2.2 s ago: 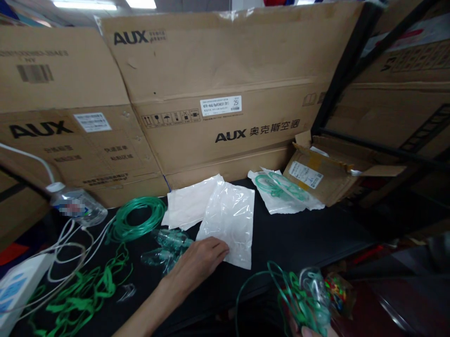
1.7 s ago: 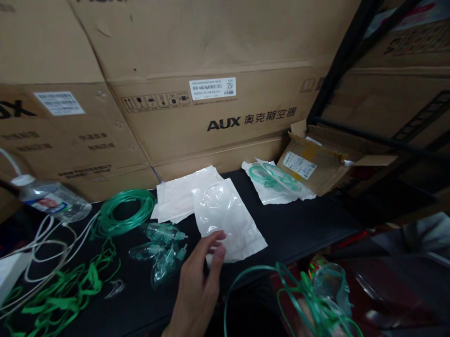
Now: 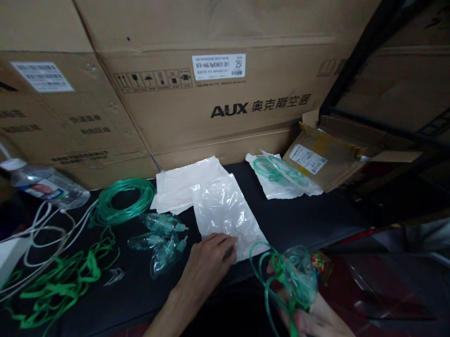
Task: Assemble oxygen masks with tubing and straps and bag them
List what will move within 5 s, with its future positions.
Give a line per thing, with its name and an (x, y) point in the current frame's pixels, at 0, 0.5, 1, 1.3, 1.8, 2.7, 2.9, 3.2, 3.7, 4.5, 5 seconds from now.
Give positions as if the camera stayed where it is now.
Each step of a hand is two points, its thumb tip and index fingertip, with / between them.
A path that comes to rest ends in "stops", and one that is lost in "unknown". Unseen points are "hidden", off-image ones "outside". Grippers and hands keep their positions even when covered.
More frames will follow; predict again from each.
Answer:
white and clear plastic pouch: (227, 216) (226, 218) (224, 216) (227, 208) (218, 212) (234, 215) (238, 216) (249, 216) (243, 216) (234, 210) (247, 223)
oxygen mask with coiled green tubing and strap: (290, 278) (263, 268) (256, 264) (257, 263) (255, 260) (248, 244) (247, 245) (249, 245) (243, 243) (244, 239) (249, 240)
left hand: (230, 250)/(238, 242) (233, 239)/(237, 236) (235, 238)/(241, 236) (242, 246)/(249, 243) (243, 244)/(250, 240) (238, 268)/(247, 263) (229, 254)/(237, 250) (226, 248)/(232, 245) (224, 243)/(228, 245) (230, 249)/(236, 249) (265, 253)/(270, 248)
right hand: (282, 303)/(268, 283) (255, 280)/(252, 276) (244, 270)/(246, 269) (244, 266)/(249, 268) (244, 252)/(247, 257) (245, 231)/(246, 231) (244, 238)/(245, 230) (249, 244)/(252, 226) (247, 251)/(246, 240) (265, 260)/(263, 252) (273, 262)/(267, 253)

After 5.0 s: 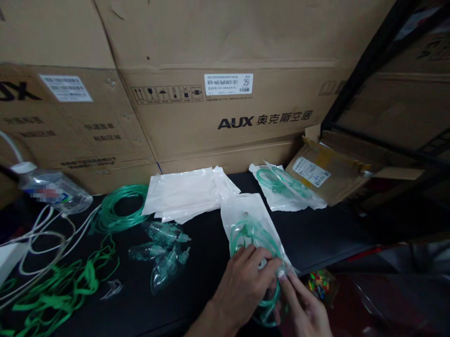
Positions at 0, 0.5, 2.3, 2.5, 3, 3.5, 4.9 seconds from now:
white and clear plastic pouch: (253, 236) (252, 237) (252, 256) (254, 257) (254, 254) hidden (288, 189)
oxygen mask with coiled green tubing and strap: (255, 255) (252, 255) (251, 250) (252, 250) (252, 254) hidden (286, 188)
left hand: (272, 270)/(277, 265) (260, 260)/(265, 260) (217, 282)/(212, 262) (237, 258)/(225, 241) unknown
right hand: (280, 280)/(273, 270) (278, 292)/(271, 271) (325, 280)/(314, 281) (287, 248)/(282, 244) (278, 258)/(270, 241) (364, 215)/(339, 208) (322, 215)/(316, 213)

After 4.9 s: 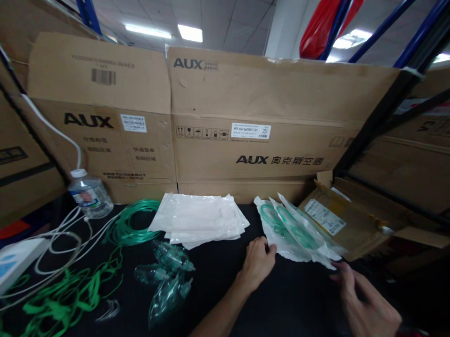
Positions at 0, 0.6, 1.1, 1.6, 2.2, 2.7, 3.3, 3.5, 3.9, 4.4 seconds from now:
clear green oxygen mask: (167, 299) (167, 299) (167, 299) (163, 311) (168, 332) (176, 307) (176, 307) (176, 307) (177, 310) (199, 304)
left hand: (277, 248)/(272, 244) (251, 320)/(255, 321) outside/(116, 317) (108, 314)/(121, 297) (110, 322)/(119, 299) (111, 313)/(124, 299) (101, 323)/(124, 293) (103, 317)/(113, 296) (109, 314)/(116, 301) (104, 319)/(111, 306)

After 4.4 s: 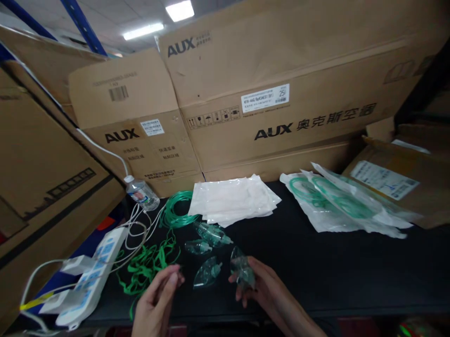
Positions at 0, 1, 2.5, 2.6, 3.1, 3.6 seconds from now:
clear green oxygen mask: (242, 269) (269, 308) (272, 317) (272, 317) (274, 320) (272, 322)
small metal nose clip: (180, 273) (246, 298) (254, 310) (254, 310) (254, 312) (254, 321)
left hand: (174, 275)/(177, 268) (250, 297)/(249, 291) (256, 299)/(257, 300) stops
right hand: (249, 259)/(232, 272) (257, 304)/(259, 313) (259, 305)/(268, 322) (259, 305)/(269, 322) (261, 313)/(272, 329) (269, 331)/(268, 328)

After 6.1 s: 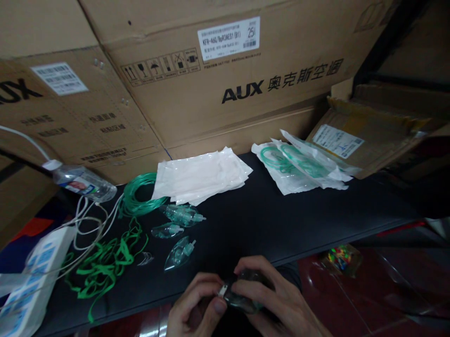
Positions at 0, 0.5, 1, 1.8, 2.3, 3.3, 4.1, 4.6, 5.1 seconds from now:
clear green oxygen mask: (243, 293) (250, 308) (236, 289) (236, 279) (240, 279) (245, 287) (242, 295) (250, 316) (248, 307)
small metal nose clip: hidden hidden (225, 282) (230, 282) (237, 289) (242, 299) (231, 297) (239, 315) (235, 299)
right hand: (250, 300)/(230, 295) (249, 315)/(240, 298) (241, 291)/(226, 301) (240, 288)/(228, 281) (245, 289)/(232, 280) (246, 305)/(231, 296) (238, 320)/(234, 314) (246, 319)/(240, 319) (236, 288)/(237, 293)

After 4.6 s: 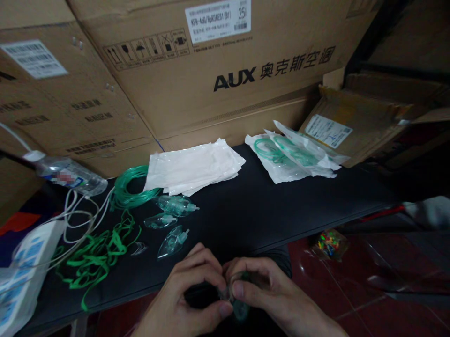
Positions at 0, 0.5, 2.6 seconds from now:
small metal nose clip: (227, 292) (225, 278) hidden
left hand: (237, 304)/(224, 301) (228, 282)/(223, 292) (57, 299)/(65, 296)
right hand: (233, 294)/(229, 295) (225, 268)/(227, 274) unknown

